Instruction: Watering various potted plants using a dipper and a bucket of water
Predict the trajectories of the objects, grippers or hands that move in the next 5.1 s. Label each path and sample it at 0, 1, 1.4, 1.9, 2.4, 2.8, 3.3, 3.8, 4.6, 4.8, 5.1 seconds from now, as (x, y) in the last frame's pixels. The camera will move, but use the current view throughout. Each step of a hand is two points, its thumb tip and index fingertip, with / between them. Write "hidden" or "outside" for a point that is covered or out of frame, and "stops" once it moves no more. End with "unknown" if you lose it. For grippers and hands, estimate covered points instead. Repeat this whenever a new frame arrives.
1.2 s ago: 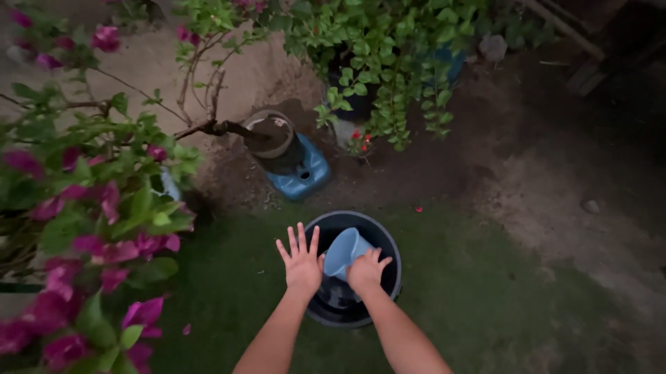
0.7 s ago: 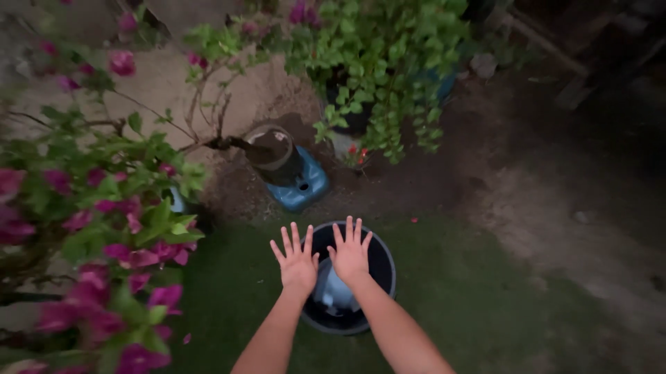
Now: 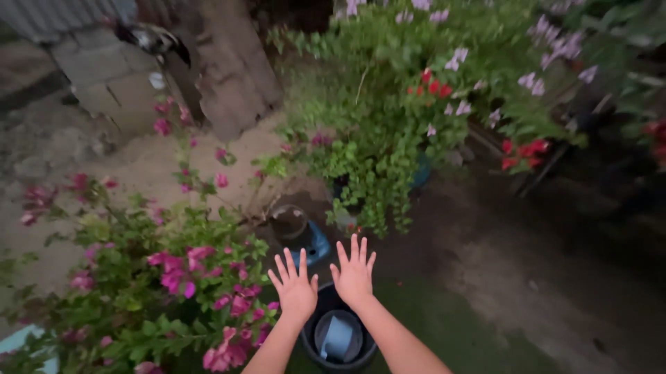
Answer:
left hand: (317, 273)/(303, 248) (273, 208)/(245, 170) (269, 208)/(241, 173) (270, 207)/(240, 170) stops
right hand: (331, 265)/(338, 241) (298, 215)/(302, 174) (297, 211)/(304, 168) stops

